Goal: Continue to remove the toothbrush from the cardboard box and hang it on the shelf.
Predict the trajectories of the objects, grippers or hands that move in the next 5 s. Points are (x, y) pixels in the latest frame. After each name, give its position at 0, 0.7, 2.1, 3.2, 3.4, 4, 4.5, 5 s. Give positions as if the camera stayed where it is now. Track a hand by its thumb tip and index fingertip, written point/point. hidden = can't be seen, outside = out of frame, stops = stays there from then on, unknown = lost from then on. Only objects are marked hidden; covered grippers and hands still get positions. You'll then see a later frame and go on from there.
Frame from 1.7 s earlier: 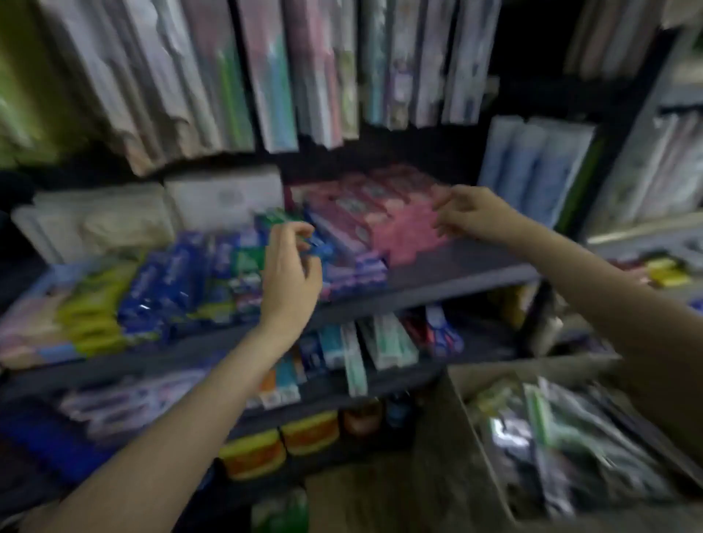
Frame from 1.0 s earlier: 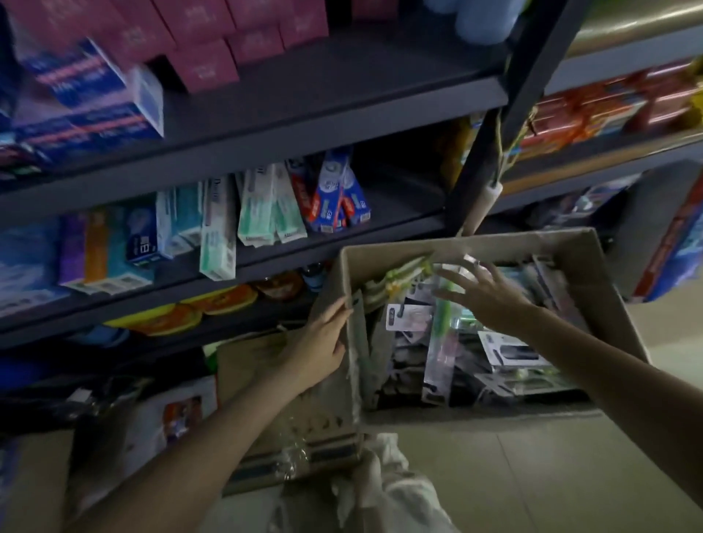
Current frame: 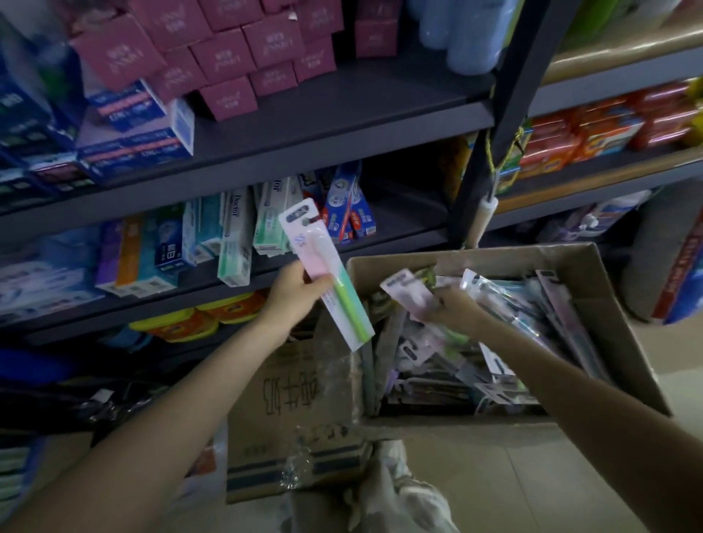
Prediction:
green toothbrush in pink pack: (327, 275) outside outside stops
green toothbrush in pink pack: (426, 308) outside outside outside stops
gray toothbrush in white pack: hidden hidden hidden hidden hidden (496, 316) (399, 309) (342, 286)
pink toothbrush in clear tube: hidden hidden hidden hidden hidden hidden (461, 350) (427, 269)
left hand: (331, 276)/(332, 270) outside outside (261, 259)/(274, 233) (341, 316)/(354, 284) (375, 317)/(376, 289) (414, 312)/(401, 290) (356, 272)/(348, 270)
right hand: (418, 311)/(421, 315) outside outside (433, 212)/(428, 208) (471, 319)/(470, 300) (482, 288)/(492, 291) (445, 289)/(437, 287) (443, 303)/(440, 294)

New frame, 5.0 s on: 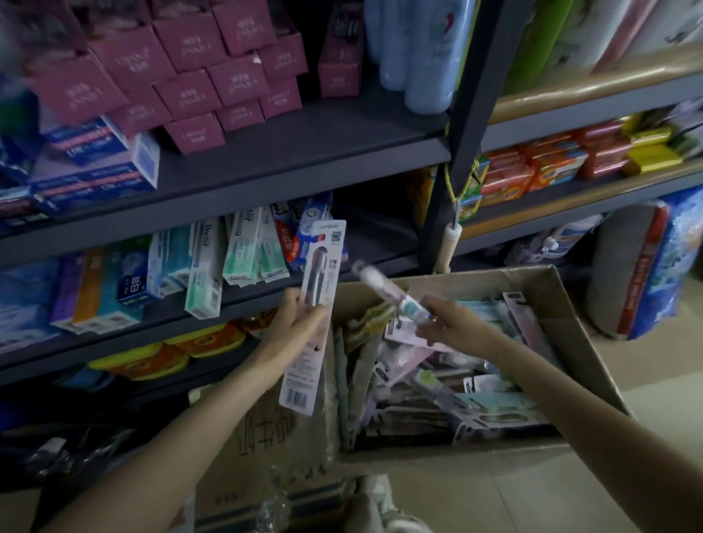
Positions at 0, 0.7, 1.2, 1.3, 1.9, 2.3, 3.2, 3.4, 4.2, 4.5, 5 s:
gray toothbrush in white pack: (313, 316) (77, 94) outside outside outside outside outside outside outside outside outside
pink toothbrush in clear tube: (398, 297) (268, 80) outside outside outside outside outside outside stops
left hand: (327, 302)/(319, 300) (61, 58)/(130, 84) outside outside outside outside outside outside outside outside outside
right hand: (416, 329)/(413, 320) (292, 73)/(268, 83) outside outside outside outside outside outside outside outside outside

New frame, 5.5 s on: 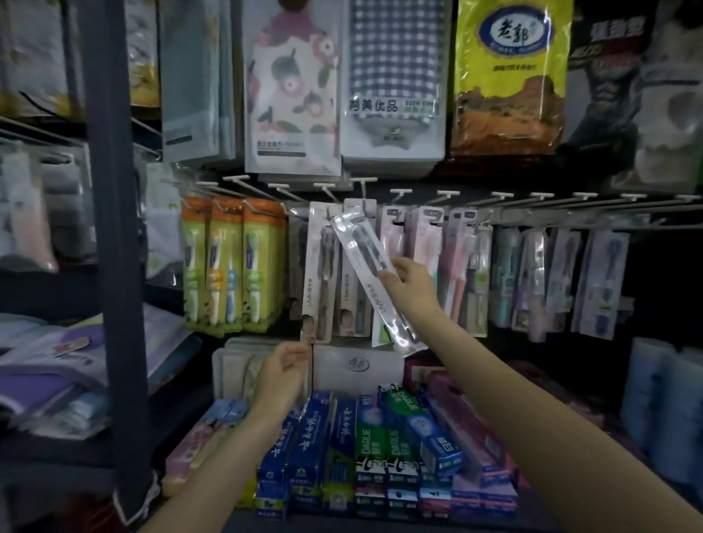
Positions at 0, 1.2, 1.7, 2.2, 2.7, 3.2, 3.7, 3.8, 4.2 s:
left hand: (298, 360)/(310, 347) (317, 383)/(328, 372) outside outside outside outside outside outside outside
right hand: (380, 267)/(384, 256) (407, 290)/(411, 286) outside outside outside outside outside outside outside

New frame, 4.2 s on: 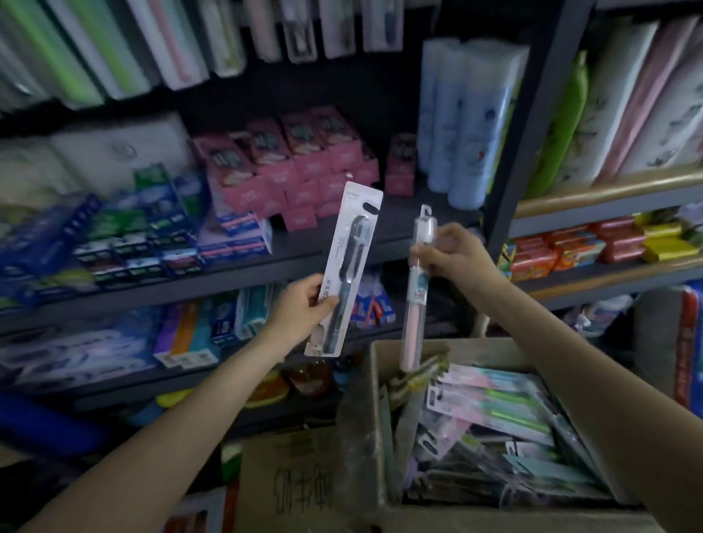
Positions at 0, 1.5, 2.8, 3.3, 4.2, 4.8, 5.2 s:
gray toothbrush in white pack: (345, 269) (135, 98) (380, 370) (379, 302) (30, 140) outside outside
pink toothbrush in clear tube: (416, 289) outside hidden hidden outside stops
green toothbrush in pink pack: (483, 412) hidden (472, 420) (448, 339) (131, 162) (60, 45) (59, 44)
left hand: (337, 298)/(343, 284) (144, 128)/(145, 112) (369, 381)/(380, 374) (372, 327)/(377, 315) (28, 156)/outside outside outside
right hand: (411, 253)/(430, 241) outside (486, 432)/(481, 403) (438, 337)/(433, 338) (146, 155)/(163, 104) (78, 42)/outside (69, 42)/outside

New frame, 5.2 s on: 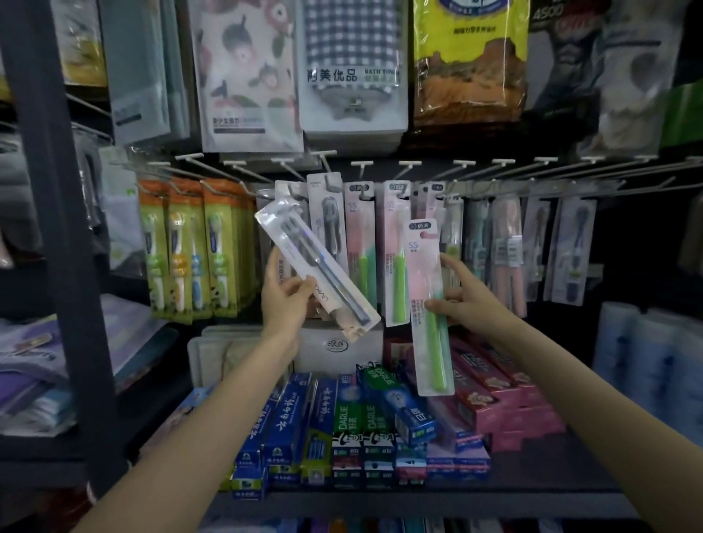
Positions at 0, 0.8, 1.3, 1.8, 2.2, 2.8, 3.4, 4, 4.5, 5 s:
gray toothbrush in white pack: (319, 269) (291, 248) stops
green toothbrush in pink pack: (429, 308) (415, 297) (427, 258) (361, 256) stops
pink toothbrush in pink-teal pack: outside outside outside outside outside outside outside outside (205, 440) (122, 346)
child's toothbrush in yellow-orange pack: hidden hidden hidden hidden outside outside outside outside (297, 393) (235, 261)
left hand: (314, 280)/(277, 245) (284, 303)/(280, 275) (295, 332)/(298, 310) (489, 485)/(499, 456) outside outside outside outside (213, 453)/(216, 435) (115, 340)/(102, 300)
right hand: (422, 303)/(434, 253) (416, 297)/(412, 277) (424, 244)/(425, 238) (677, 473)/(663, 451) outside outside outside (697, 511)/(686, 528) (356, 437)/(357, 406) (256, 304)/(251, 260)

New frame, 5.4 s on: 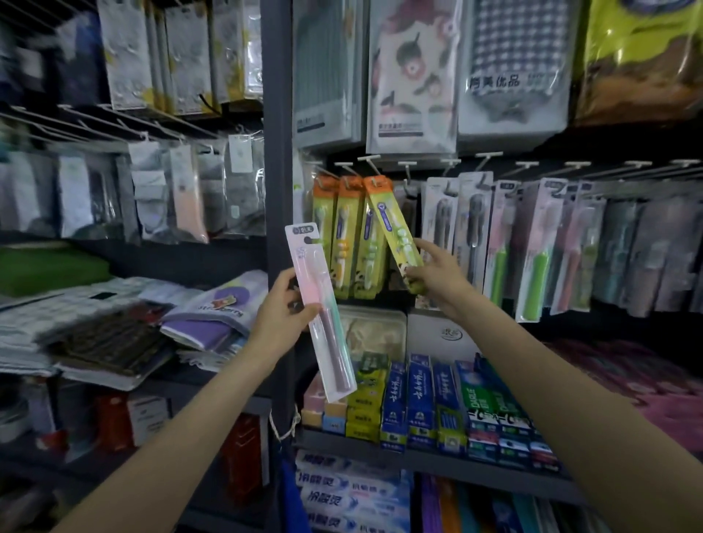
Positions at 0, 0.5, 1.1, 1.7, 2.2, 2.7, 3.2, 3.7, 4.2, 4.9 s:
pink toothbrush in pink-teal pack: (321, 312) (355, 314) (501, 303) (550, 264) (547, 252) (521, 254) hidden hidden hidden hidden
child's toothbrush in yellow-orange pack: (395, 234) (373, 236) (373, 236) (373, 236) (373, 236) (373, 236) hidden hidden hidden hidden
left hand: (319, 305)/(309, 271) (351, 305)/(345, 270) (391, 321)/(399, 292) (431, 330)/(440, 304) (436, 334)/(443, 310) (596, 432)/(610, 414) outside outside outside outside
right hand: (405, 269)/(408, 240) (383, 306)/(386, 292) (491, 312)/(505, 283) (559, 269)/(554, 234) (551, 257)/(557, 228) outside outside outside outside outside

